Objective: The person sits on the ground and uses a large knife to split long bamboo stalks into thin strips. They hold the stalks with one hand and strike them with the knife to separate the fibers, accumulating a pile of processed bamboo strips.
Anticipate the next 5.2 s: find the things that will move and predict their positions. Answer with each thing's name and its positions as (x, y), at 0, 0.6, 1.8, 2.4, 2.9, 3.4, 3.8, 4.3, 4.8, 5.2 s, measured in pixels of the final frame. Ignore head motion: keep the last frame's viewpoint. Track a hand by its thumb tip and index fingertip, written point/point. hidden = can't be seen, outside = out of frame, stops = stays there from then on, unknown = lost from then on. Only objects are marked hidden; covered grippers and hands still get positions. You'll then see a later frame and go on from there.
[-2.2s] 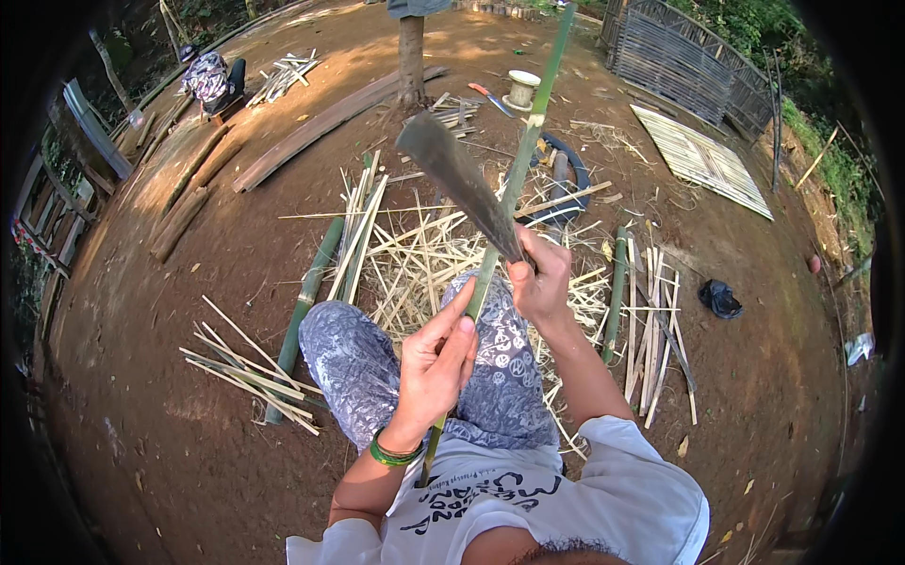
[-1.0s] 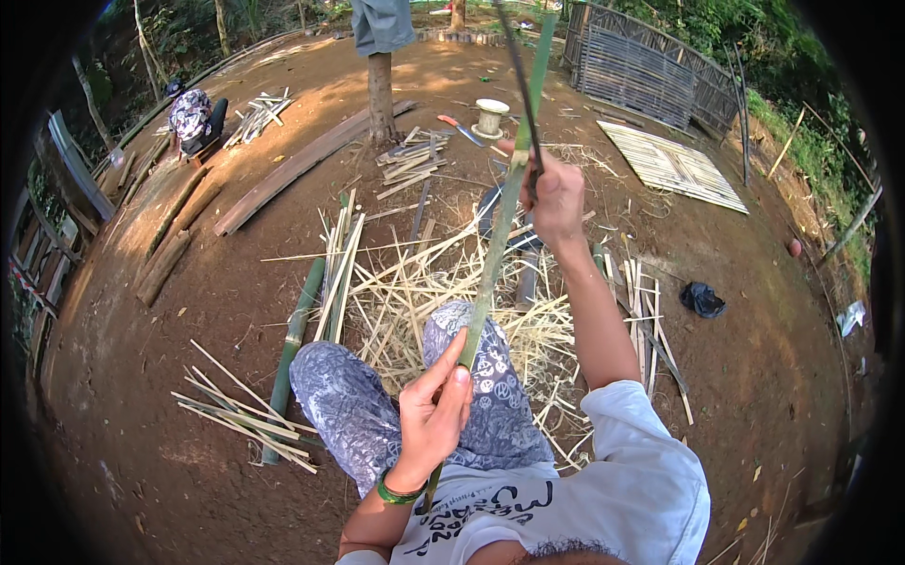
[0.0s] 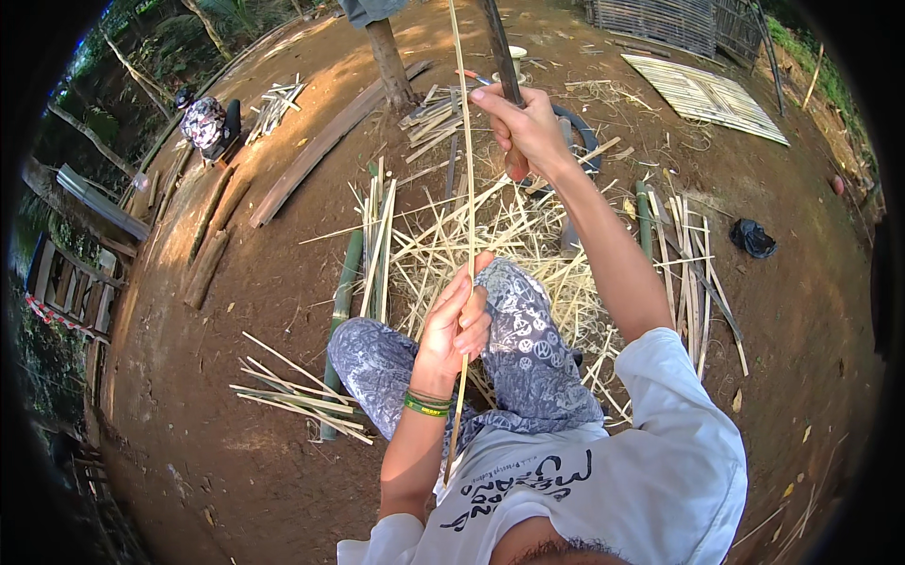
large knife with wooden handle: (502, 56) (515, 123) (471, 305) (475, 321) (611, 168) (526, 176) (481, 266) (464, 315) (464, 316) (470, 312)
long green-backed bamboo strip: (471, 226) (491, 277) (502, 291) (480, 348) (493, 316) (521, 280) (500, 247) (507, 251) stops
left hand: (460, 280)/(484, 256) (478, 338)/(490, 312) (487, 358)/(495, 333) (448, 443)/(456, 414) (464, 416)/(473, 390) (495, 350)/(510, 327) (477, 327)/(501, 311) (440, 303)/(507, 296) (440, 313)/(506, 306) (442, 318)/(505, 313)
right hand: (476, 98)/(476, 102) (532, 172)/(537, 178) (509, 326)/(527, 270) (520, 329)/(535, 271) (630, 218)/(622, 227) (519, 244)/(528, 255) (517, 299)/(527, 266) (507, 330)/(520, 272) (511, 330)/(526, 273) (509, 329)/(528, 270)

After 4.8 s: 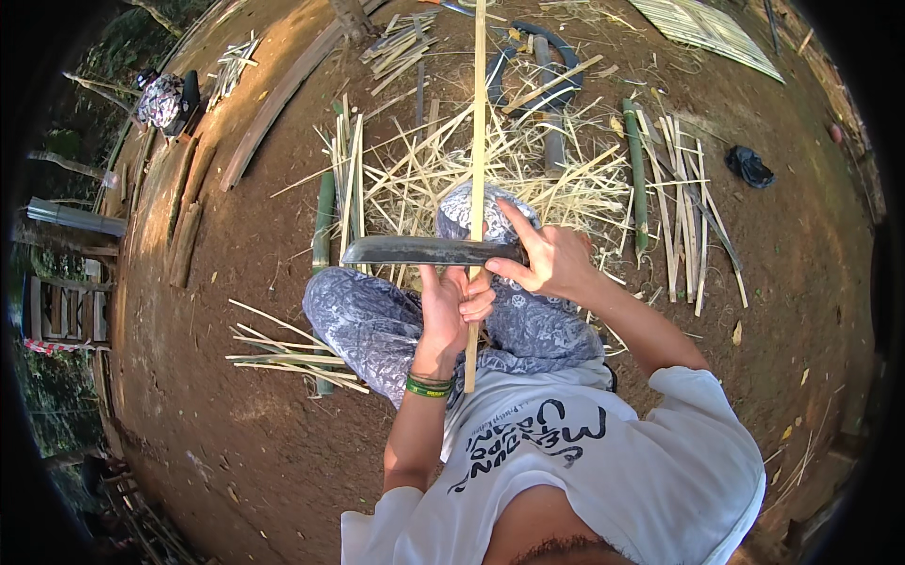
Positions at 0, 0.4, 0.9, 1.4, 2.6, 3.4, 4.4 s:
large knife with wooden handle: (441, 253) (448, 247) (447, 245) (492, 153) (417, 234) (461, 44) (410, 269)
long green-backed bamboo strip: (478, 177) (482, 176) (474, 200) (492, 226) (476, 186) (488, 173) (437, 177)
left hand: (413, 253)/(487, 236) (416, 258)/(487, 245) (404, 308)/(471, 290) (459, 329)/(464, 301) (466, 300)/(465, 254) (460, 366)/(458, 319) (440, 294)/(448, 257)
right hand: (495, 264)/(507, 199) (493, 263)/(509, 195) (496, 255)/(509, 199) (510, 224)/(507, 201) (484, 259)/(484, 204) (511, 110)/(501, 88) (471, 288)/(466, 239)

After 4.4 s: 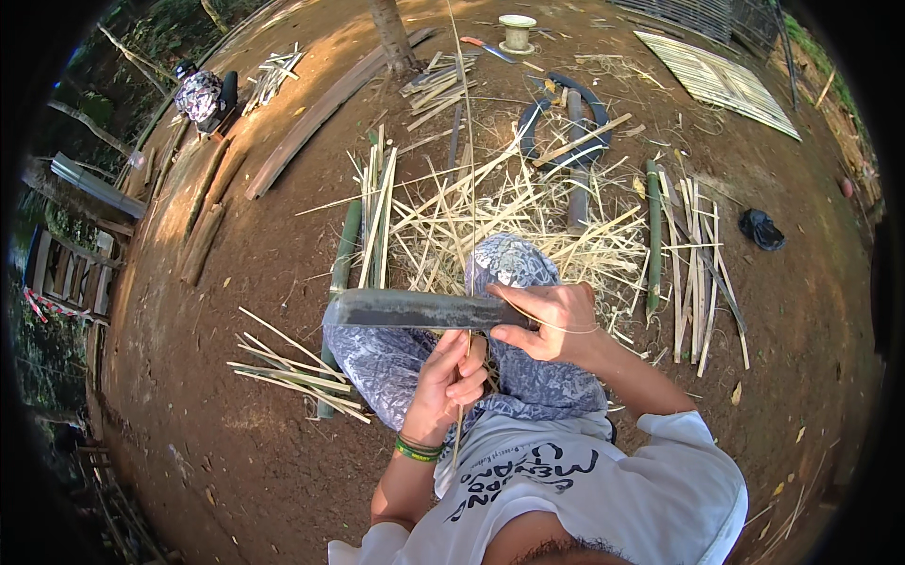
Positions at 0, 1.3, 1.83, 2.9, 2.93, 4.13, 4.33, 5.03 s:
large knife with wooden handle: (438, 311) (483, 181) (504, 144) (564, 90) (560, 90) (525, 173) (629, 113) (497, 219)
long green-backed bamboo strip: (472, 226) (503, 226) (500, 230) (493, 299) (495, 300) (511, 326) (481, 309) (509, 318)
left hand: (463, 338)/(473, 304) (450, 423)/(463, 391) (434, 453)/(444, 421) (476, 358)/(482, 321) (479, 353)/(489, 320) (497, 368)/(505, 341) (472, 371)/(477, 341) (503, 349)/(502, 319)
right hand: (494, 336)/(494, 289) (544, 223)/(544, 183) (566, 178)/(562, 143) (530, 156)/(530, 172) (532, 157)/(531, 174) (566, 220)/(570, 207) (632, 166)/(621, 188) (528, 262)/(555, 255)

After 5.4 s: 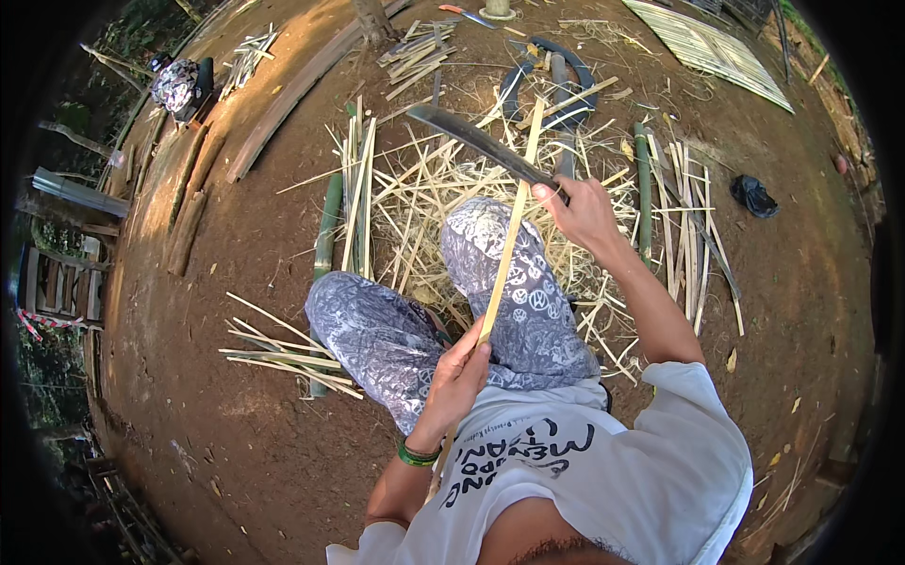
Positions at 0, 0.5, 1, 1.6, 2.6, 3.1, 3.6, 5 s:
large knife with wooden handle: (492, 147) (454, 245) (448, 254) (610, 75) (452, 250) (555, 136) (447, 258) (480, 238)
long green-backed bamboo strip: (498, 290) (485, 274) (487, 268) (472, 277) (487, 274) (461, 282) (487, 275) (481, 287)
left hand: (487, 343)/(483, 306) (484, 293)/(492, 292) (485, 281)/(499, 272) (471, 342)/(478, 315) (491, 296)/(487, 261) (464, 310)/(464, 280) (492, 285)/(497, 261) (480, 325)/(483, 293)
right hand: (523, 205)/(546, 206) (503, 264)/(531, 250) (502, 274)/(535, 252) (615, 126)/(618, 163) (504, 267)/(530, 241) (591, 179)/(602, 202) (498, 274)/(531, 257) (523, 264)/(551, 256)

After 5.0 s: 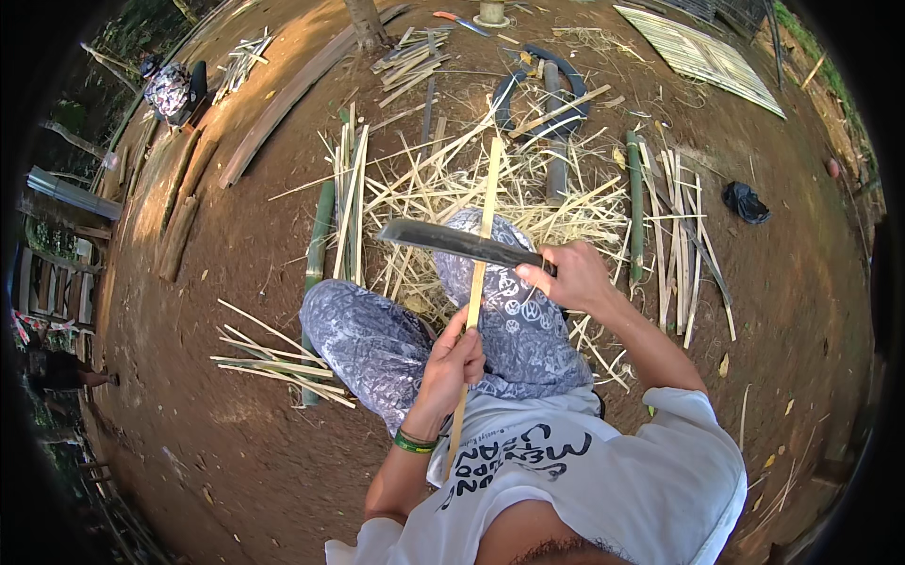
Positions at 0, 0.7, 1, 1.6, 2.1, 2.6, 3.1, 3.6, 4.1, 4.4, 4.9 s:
large knife with wooden handle: (474, 247) (449, 288) (449, 299) (487, 222) (452, 281) (454, 259) (526, 155) (572, 125) (613, 106) (633, 86) (481, 247)
long green-backed bamboo strip: (475, 297) (473, 307) (467, 317) (465, 323) (469, 323) (454, 382) (427, 400) (410, 367) (444, 369) (462, 372) (484, 304)
left hand: (474, 334)/(477, 302) (472, 342)/(470, 306) (469, 358)/(465, 321) (463, 372)/(463, 340) (470, 355)/(469, 322) (448, 427)/(448, 395) (419, 440)/(420, 417) (394, 390)/(389, 367) (416, 399)/(426, 401) (447, 386)/(458, 404) (487, 287)/(499, 297)
right hand: (518, 274)/(544, 265) (496, 307)/(534, 285) (493, 308)/(535, 285) (536, 254)/(557, 258) (496, 294)/(527, 281) (499, 290)/(531, 284) (537, 232)/(528, 256) (547, 200)/(517, 219) (550, 200)/(539, 203) (576, 170)/(560, 162) (522, 280)/(537, 230)

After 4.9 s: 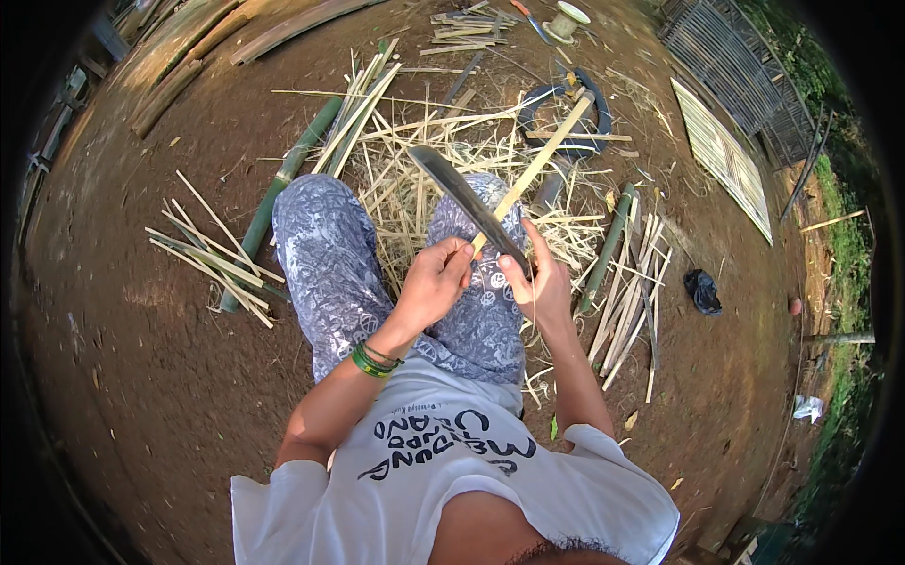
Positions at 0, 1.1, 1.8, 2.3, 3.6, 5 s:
large knife with wooden handle: (477, 212) (482, 195) (436, 229) (448, 218) (440, 240) (627, 103)
long green-backed bamboo strip: (460, 266) (443, 286) (443, 288) (438, 298) (398, 351) (409, 258)
left hand: (470, 250)/(476, 265) (440, 295)/(445, 297) (438, 296)/(443, 299) (433, 307)/(436, 309) (387, 369)/(392, 368) (323, 335)/(313, 304)
right hand: (504, 258)/(534, 221) (507, 241)/(533, 204) (476, 260)/(517, 208) (485, 252)/(521, 213) (476, 275)/(525, 227) (560, 160)/(560, 139)

